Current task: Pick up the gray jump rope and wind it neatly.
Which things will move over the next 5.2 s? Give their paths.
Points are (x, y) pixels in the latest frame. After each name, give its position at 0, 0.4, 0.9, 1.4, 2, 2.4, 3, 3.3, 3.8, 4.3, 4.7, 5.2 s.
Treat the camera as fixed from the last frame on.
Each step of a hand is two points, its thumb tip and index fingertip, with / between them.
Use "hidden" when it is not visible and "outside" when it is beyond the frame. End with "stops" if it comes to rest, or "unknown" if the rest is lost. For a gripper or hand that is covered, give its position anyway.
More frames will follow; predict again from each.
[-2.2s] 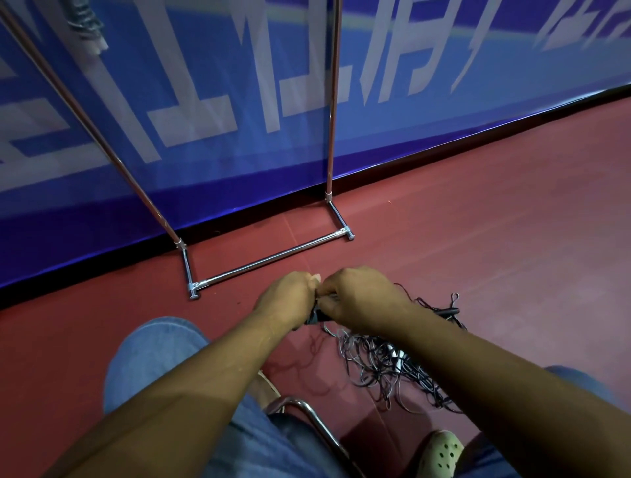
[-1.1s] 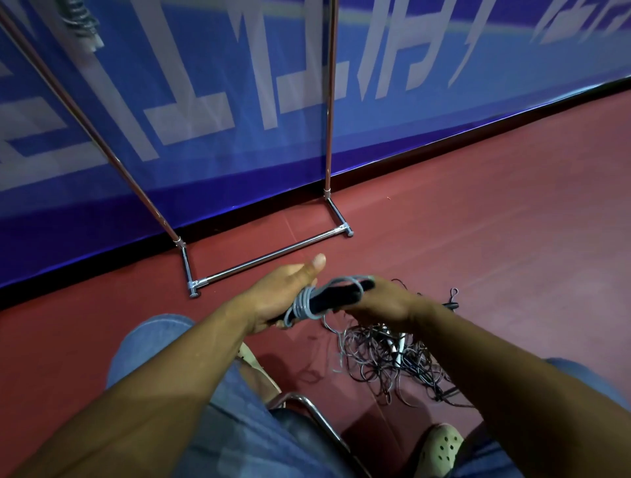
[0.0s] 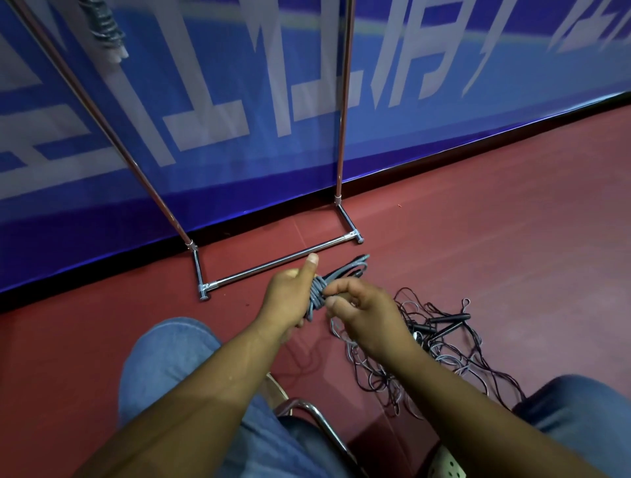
gray jump rope with black handles: (319, 289) (325, 284) (324, 285) (341, 261) (323, 283) (332, 300) (308, 294) (309, 284) (297, 307) (309, 337) (296, 299) (292, 294)
left hand: (314, 253)/(313, 287) (326, 254)/(329, 279) (311, 253)/(331, 283) (339, 269)/(339, 267) (320, 252)/(330, 282) (353, 321)/(333, 309) (328, 310)/(317, 305) (324, 301)/(316, 301) (311, 274)/(313, 307) (330, 346)/(307, 350) (314, 311)/(310, 306) (304, 271)/(315, 282)
right hand: (330, 301)/(324, 297) (336, 293)/(343, 288) (333, 285)/(324, 271) (336, 279)/(326, 278) (353, 294)/(351, 306) (351, 305)/(356, 311) (330, 289)/(333, 298) (329, 302)/(329, 307) (319, 313)/(319, 337) (327, 308)/(332, 311) (319, 290)/(326, 299) (322, 290)/(310, 271)

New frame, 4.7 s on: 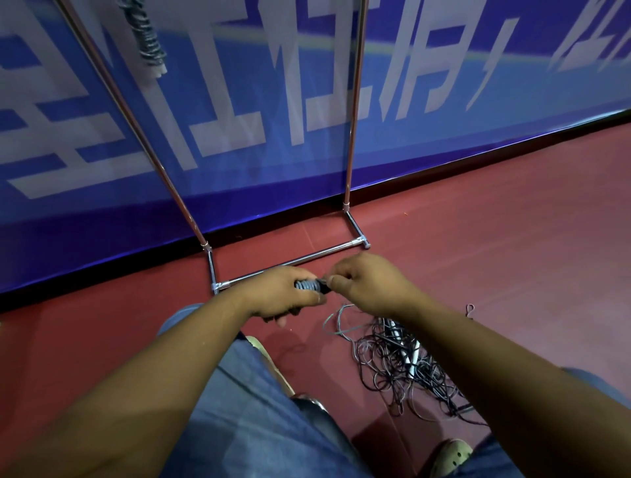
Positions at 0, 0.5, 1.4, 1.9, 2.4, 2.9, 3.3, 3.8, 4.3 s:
gray jump rope with black handles: (310, 286) (307, 279) (311, 277) (322, 301) (324, 317) (311, 274) (309, 277) (318, 324) (317, 305)
left hand: (326, 296)/(321, 293) (318, 257)/(327, 270) (319, 251)/(324, 270) (345, 287)/(340, 296) (335, 332)/(320, 325) (329, 272)/(331, 268) (318, 242)/(326, 274) (344, 302)/(334, 327) (324, 325)/(324, 305)
right hand: (331, 277)/(336, 286) (333, 276)/(323, 259) (342, 279)/(339, 287) (347, 299)/(351, 307) (334, 293)/(337, 297) (342, 277)/(339, 277) (341, 280)/(333, 295) (345, 317)/(358, 329) (329, 294)/(337, 298)

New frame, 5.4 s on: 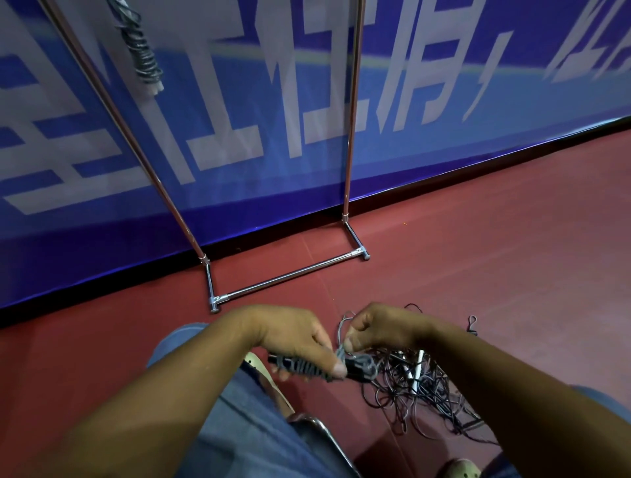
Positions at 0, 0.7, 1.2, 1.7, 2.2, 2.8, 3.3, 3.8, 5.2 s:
gray jump rope with black handles: (315, 366) (311, 312) (315, 306) (315, 309) (322, 357) (307, 344) (301, 348) (297, 343) (298, 335)
left hand: (346, 368)/(327, 373) (332, 322)/(326, 313) (330, 270)/(332, 300) (333, 282)/(330, 312) (350, 363)/(342, 361) (333, 330)/(327, 340) (330, 336)/(319, 346) (324, 329)/(311, 343) (326, 318)/(312, 335)
right hand: (343, 347)/(350, 353) (330, 305)/(330, 311) (343, 308)/(338, 312) (347, 325)/(353, 342) (353, 319)/(348, 317) (350, 314)/(341, 311) (338, 324)/(360, 324) (346, 327)/(358, 315) (325, 298)/(332, 316)

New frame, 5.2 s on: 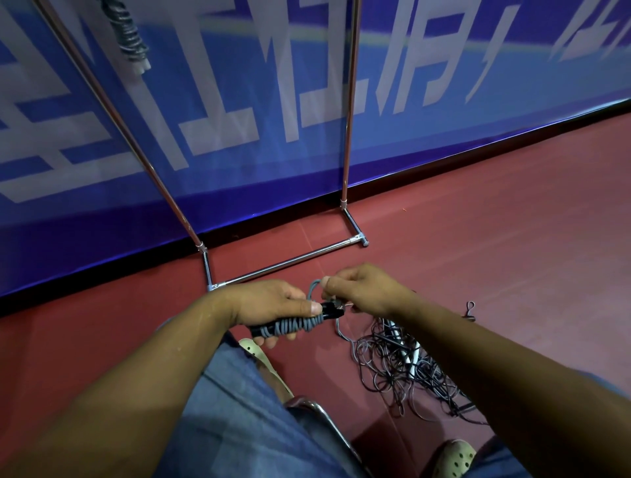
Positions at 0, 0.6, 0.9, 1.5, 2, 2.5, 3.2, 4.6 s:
gray jump rope with black handles: (295, 322) (295, 298) (296, 292) (304, 304) (304, 274) (299, 249) (226, 93) (186, 27)
left hand: (323, 305)/(309, 323) (318, 275)/(312, 296) (314, 267)/(309, 292) (321, 280)/(322, 299) (303, 251)/(314, 257) (291, 220)/(302, 222) (174, 23)/(168, 10) outside
right hand: (322, 285)/(329, 303) (331, 281)/(318, 275) (349, 278)/(340, 261) (363, 240)/(364, 231) (350, 243)/(355, 234) (284, 268)/(293, 210) (204, 104)/(190, 74) (171, 53)/(185, 11)

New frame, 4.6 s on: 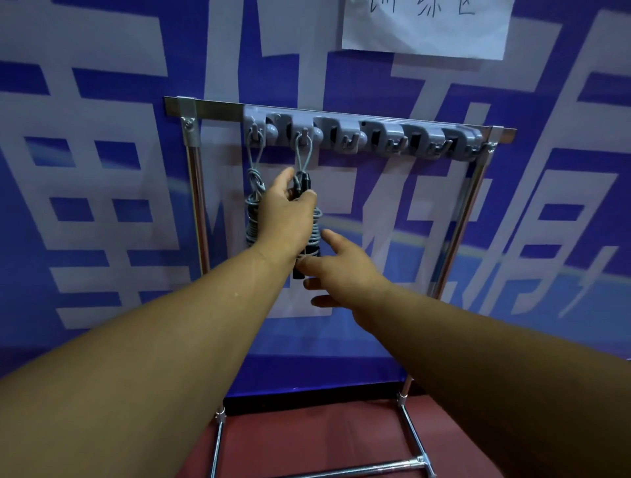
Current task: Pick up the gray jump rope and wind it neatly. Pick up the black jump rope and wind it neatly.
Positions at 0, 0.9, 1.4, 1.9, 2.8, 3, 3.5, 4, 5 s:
left hand: (309, 190)/(289, 164) (315, 287)/(299, 262) outside outside outside outside outside outside outside
right hand: (300, 266)/(322, 227) (345, 335)/(364, 291) outside outside outside outside outside outside outside

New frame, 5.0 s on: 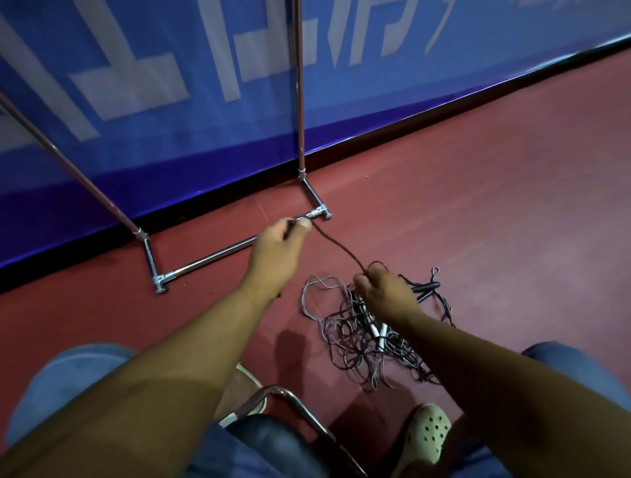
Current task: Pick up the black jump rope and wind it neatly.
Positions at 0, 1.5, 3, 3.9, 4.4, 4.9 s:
black jump rope: (340, 248) (320, 261) (353, 265) (332, 285) (353, 300) (342, 308)
left hand: (309, 219)/(307, 239) (307, 246)/(313, 250) (358, 265)/(363, 275) (335, 263)/(340, 261) (358, 296)/(366, 296) (342, 279)/(349, 275)
right hand: (357, 277)/(367, 292) (347, 251)/(336, 254) (374, 233)/(371, 241) (388, 303)/(380, 306) (383, 279)/(368, 289) (346, 357)/(340, 348)

